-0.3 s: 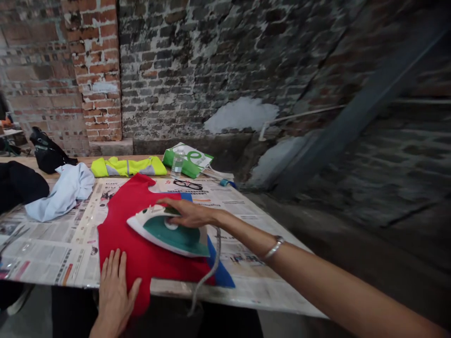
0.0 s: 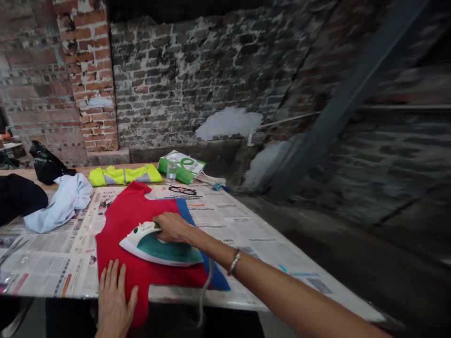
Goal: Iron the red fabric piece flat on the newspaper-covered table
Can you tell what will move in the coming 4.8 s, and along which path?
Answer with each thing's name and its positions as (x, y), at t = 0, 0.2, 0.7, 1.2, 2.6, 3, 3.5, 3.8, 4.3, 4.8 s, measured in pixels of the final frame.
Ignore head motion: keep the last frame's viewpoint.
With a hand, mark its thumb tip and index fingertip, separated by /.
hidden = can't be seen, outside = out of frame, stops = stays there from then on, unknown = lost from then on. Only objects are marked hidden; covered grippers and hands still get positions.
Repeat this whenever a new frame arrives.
teal and white steam iron: (162, 245) (158, 246) (136, 249) (169, 254) (164, 255) (161, 214) (171, 221) (168, 215) stops
left hand: (128, 283)/(125, 265) (127, 284)/(128, 278) (123, 282)/(127, 280) (128, 286)/(133, 284) (148, 299)/(162, 286) (152, 300)/(160, 280) (153, 298)/(162, 282) (154, 300)/(162, 285) (131, 230)/(133, 224) (124, 216)/(123, 209)
right hand: (156, 234)/(155, 231) (155, 236)/(153, 232) (131, 238)/(131, 234) (170, 241)/(164, 238) (163, 242)/(160, 240) (159, 205)/(159, 202) (169, 210)/(168, 206) (163, 204)/(168, 200) (171, 203)/(169, 200) (170, 202)/(169, 199)

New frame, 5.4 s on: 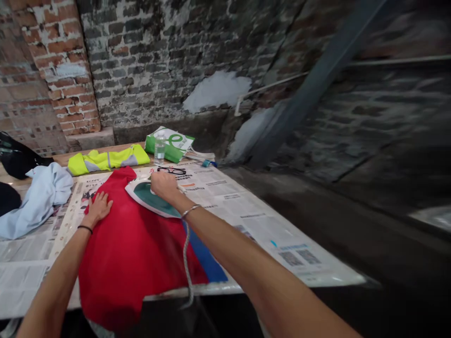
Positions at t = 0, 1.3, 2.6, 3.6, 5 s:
teal and white steam iron: (155, 196) (194, 269) (186, 218) (165, 227) (169, 242)
left hand: (112, 202)/(110, 195) (114, 197)/(111, 190) (135, 235)/(129, 215) unknown
right hand: (154, 185)/(153, 181) (179, 247)/(185, 242) (176, 198)/(177, 183) (152, 212)/(146, 198) (160, 215)/(168, 202)

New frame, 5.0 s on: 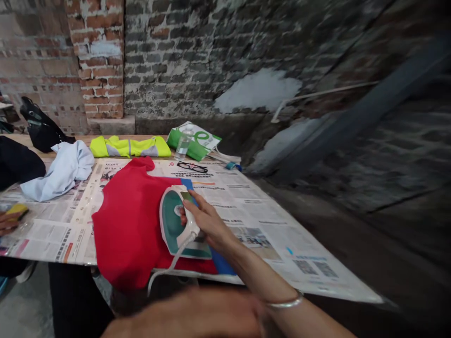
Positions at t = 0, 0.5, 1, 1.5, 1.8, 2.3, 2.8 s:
teal and white steam iron: (182, 223) (175, 210) (166, 198) (165, 214) (161, 202) (161, 227) (134, 201)
right hand: (178, 197)/(187, 189) (175, 187)/(181, 179) (165, 177)/(169, 170) (160, 191)/(163, 183) (155, 179)/(161, 173) (153, 205)/(157, 191) (126, 182)/(126, 173)

